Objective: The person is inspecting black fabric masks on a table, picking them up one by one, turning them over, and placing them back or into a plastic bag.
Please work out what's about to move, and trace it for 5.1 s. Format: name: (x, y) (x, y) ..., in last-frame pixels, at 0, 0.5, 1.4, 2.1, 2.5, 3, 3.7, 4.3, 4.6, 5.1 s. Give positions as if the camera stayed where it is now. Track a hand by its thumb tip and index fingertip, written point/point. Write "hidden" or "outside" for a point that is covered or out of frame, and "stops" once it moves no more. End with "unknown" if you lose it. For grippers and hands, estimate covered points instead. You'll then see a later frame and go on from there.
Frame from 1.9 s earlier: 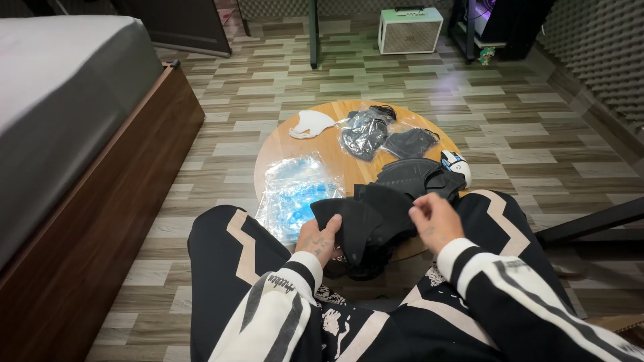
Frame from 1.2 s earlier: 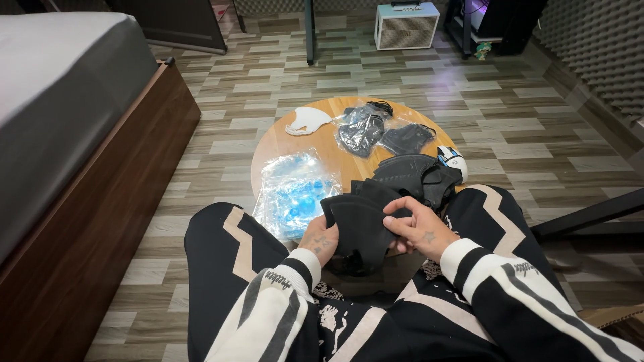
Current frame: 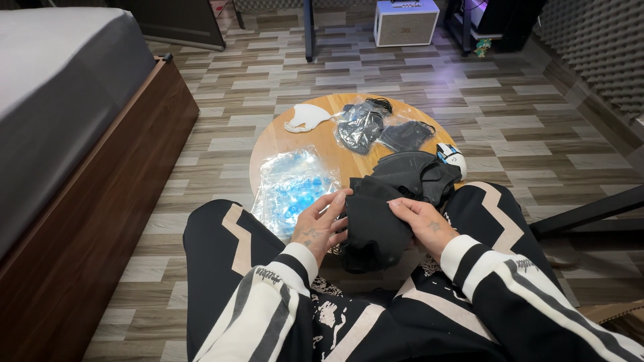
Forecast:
stack of black masks: (376, 229) (366, 225) (349, 222) (355, 226) (362, 225) (368, 232) (375, 226) (365, 224) (347, 219) (349, 221)
black fabric mask: hidden hidden (391, 198) (363, 222) hidden hidden hidden hidden hidden hidden
left hand: (346, 193)/(351, 192) (363, 213)/(361, 218) (343, 210)/(339, 215) (361, 207)/(359, 213) (362, 190)/(363, 212) (366, 211)/(364, 221) (347, 191)/(352, 185) (361, 214)/(357, 219) (340, 211)/(336, 215) (345, 214)/(340, 216)
right hand: (392, 203)/(381, 211) (388, 194)/(381, 209) (407, 210)/(418, 197) (391, 217)/(387, 210) (390, 214)/(388, 215) (383, 214)/(378, 217) (386, 209)/(378, 215) (383, 201)/(378, 207) (391, 215)/(404, 199) (395, 220)/(411, 200)

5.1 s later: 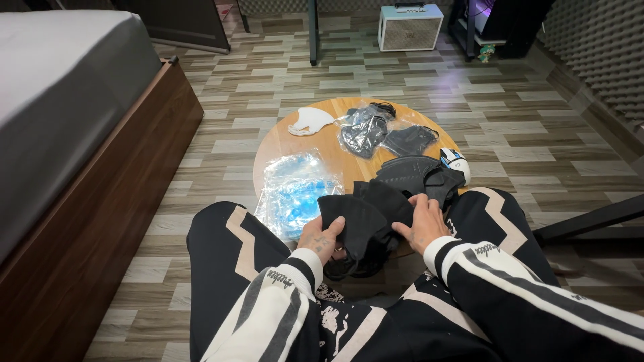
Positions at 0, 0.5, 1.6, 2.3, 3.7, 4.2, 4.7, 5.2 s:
stack of black masks: (350, 225) (335, 214) (372, 234) (376, 229) (349, 221) (330, 210) (360, 228) (368, 229)
black fabric mask: (390, 204) (412, 201) (374, 232) hidden hidden hidden hidden hidden
black fabric mask: hidden hidden hidden hidden (390, 203) (406, 206) (369, 224) hidden
left hand: (347, 218)/(341, 220) (331, 206)/(324, 211) (370, 216)/(368, 224) (349, 193)/(359, 198) (342, 216)/(335, 219) (325, 208)/(319, 213) (362, 212)/(363, 223) (359, 206)/(360, 210)
right hand: (396, 224)/(413, 205) (443, 197)/(443, 193) (386, 216)/(381, 217) (391, 208)/(381, 209) (411, 209)/(416, 204) (431, 199)/(428, 195) (393, 215)/(395, 209) (395, 204)/(390, 215)

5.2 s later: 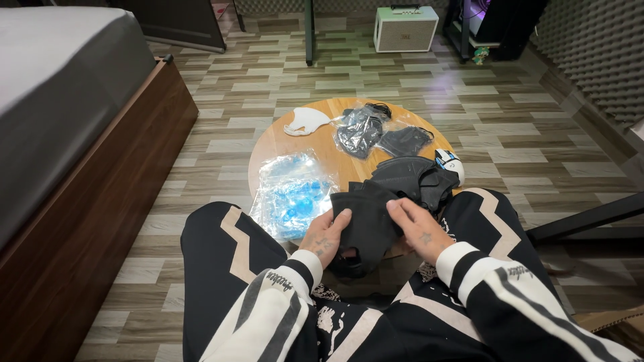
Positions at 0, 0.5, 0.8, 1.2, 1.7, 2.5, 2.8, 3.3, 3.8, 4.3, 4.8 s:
stack of black masks: (363, 228) (376, 231) (375, 227) (343, 215) (347, 217) (355, 223) (364, 228) (364, 228) (375, 227) (372, 224) (338, 210)
black fabric mask: hidden hidden hidden (384, 204) (385, 204) (371, 219) (368, 226) hidden hidden hidden hidden
left hand: (355, 206)/(356, 210) (347, 194)/(359, 196) (350, 188)/(362, 201) (333, 213)/(335, 217) (337, 216)/(341, 216) (356, 210)/(354, 212) (367, 213)/(365, 217) (358, 207)/(356, 212) (344, 191)/(352, 187) (374, 218)/(368, 220) (333, 207)/(325, 210)
right hand: (390, 204)/(385, 215) (389, 205)/(380, 209) (393, 201)/(382, 209) (402, 201)/(403, 202) (396, 221)/(408, 206) (397, 219)/(397, 216) (392, 217)/(394, 210) (384, 207)/(381, 212) (393, 205)/(381, 212) (387, 196)/(382, 214) (385, 219)/(406, 201)

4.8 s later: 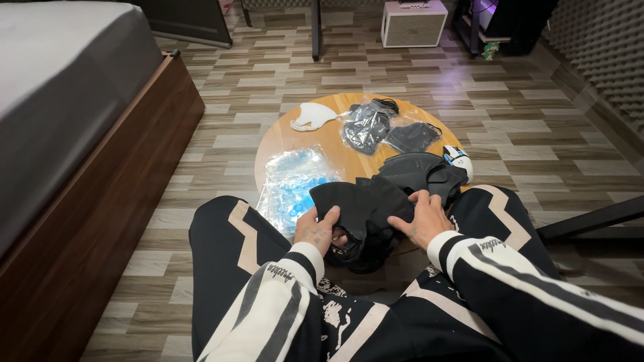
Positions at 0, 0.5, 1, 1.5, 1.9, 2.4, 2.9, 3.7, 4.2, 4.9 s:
stack of black masks: (344, 209) (346, 211) (337, 206) (367, 225) (377, 226) (383, 229) (380, 227) (359, 219) (352, 215) (363, 227)
black fabric mask: (389, 201) (399, 197) (414, 206) (382, 222) (380, 226) hidden hidden hidden hidden hidden
black fabric mask: hidden hidden hidden hidden hidden hidden hidden (393, 201) (402, 195) (378, 221)
left hand: (339, 206)/(331, 209) (342, 209)/(337, 211) (333, 204)/(329, 208) (378, 212)/(373, 221) (375, 215)/(372, 220) (351, 192)/(361, 190) (383, 215)/(375, 215) (351, 214)/(347, 216) (347, 211)/(341, 212) (368, 213)/(364, 217)
right hand: (391, 219)/(413, 201) (416, 197)/(421, 193) (437, 196)/(434, 190) (400, 210)/(403, 211) (400, 210)/(403, 204) (399, 208)/(388, 213) (394, 203)/(385, 208) (397, 225)/(413, 202) (425, 191)/(428, 190) (397, 211)/(401, 212)

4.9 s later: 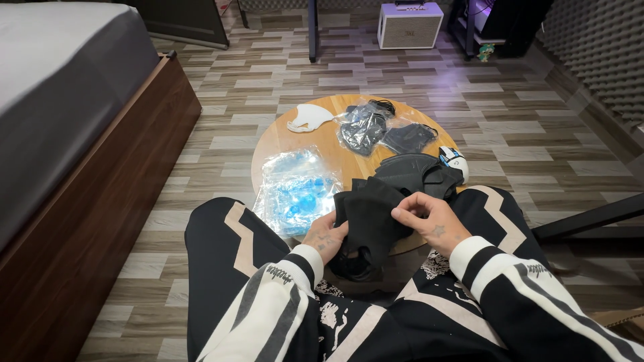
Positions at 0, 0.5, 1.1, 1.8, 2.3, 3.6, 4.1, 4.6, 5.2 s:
stack of black masks: (360, 227) (371, 226) (378, 228) (362, 218) (352, 212) (348, 207) (360, 214) (367, 220) (376, 224)
black fabric mask: hidden hidden hidden hidden (388, 201) (372, 217) (374, 212) (369, 220) hidden
left hand: (365, 214)/(361, 217) (371, 179)/(355, 217) (348, 194)/(358, 190) (356, 214)/(350, 213) (345, 213)/(344, 215) (351, 207)/(348, 211) (368, 216)/(363, 220) (368, 212)/(357, 207) (344, 189)/(354, 186)
right hand: (394, 211)/(397, 212) (394, 211)/(398, 209) (392, 208)/(382, 215) (404, 192)/(393, 203) (390, 223)/(407, 200) (390, 202)/(389, 199) (387, 196)/(390, 196) (380, 197)/(381, 188) (388, 205)/(376, 211)

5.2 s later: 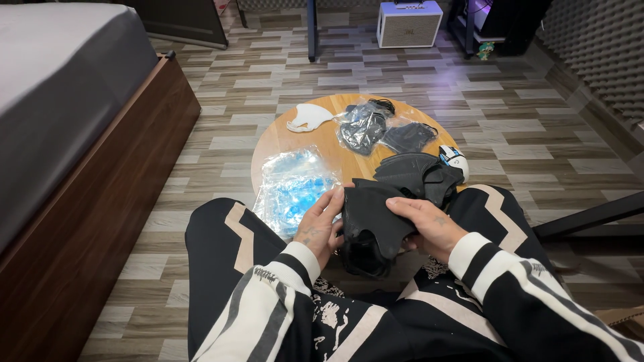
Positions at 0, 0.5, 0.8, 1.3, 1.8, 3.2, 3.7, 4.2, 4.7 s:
stack of black masks: (375, 223) (371, 223) (353, 222) (347, 219) (344, 216) (367, 223) (377, 225) (380, 217) (397, 216)
black fabric mask: hidden hidden hidden (386, 203) (394, 203) (372, 223) hidden hidden hidden
left hand: (343, 188)/(353, 186) (372, 208)/(366, 213) (354, 211)/(339, 216) (354, 210)/(337, 214) (352, 207)/(335, 212) (367, 199)/(365, 213) (344, 190)/(355, 188) (359, 206)/(352, 200) (299, 205)/(280, 206)
right hand: (387, 204)/(376, 210) (381, 199)/(374, 197) (391, 198)/(388, 203) (393, 227)/(410, 200) (416, 193)/(416, 188) (381, 202)/(384, 193) (389, 205)/(377, 214) (388, 185)/(394, 210) (400, 207)/(402, 209)

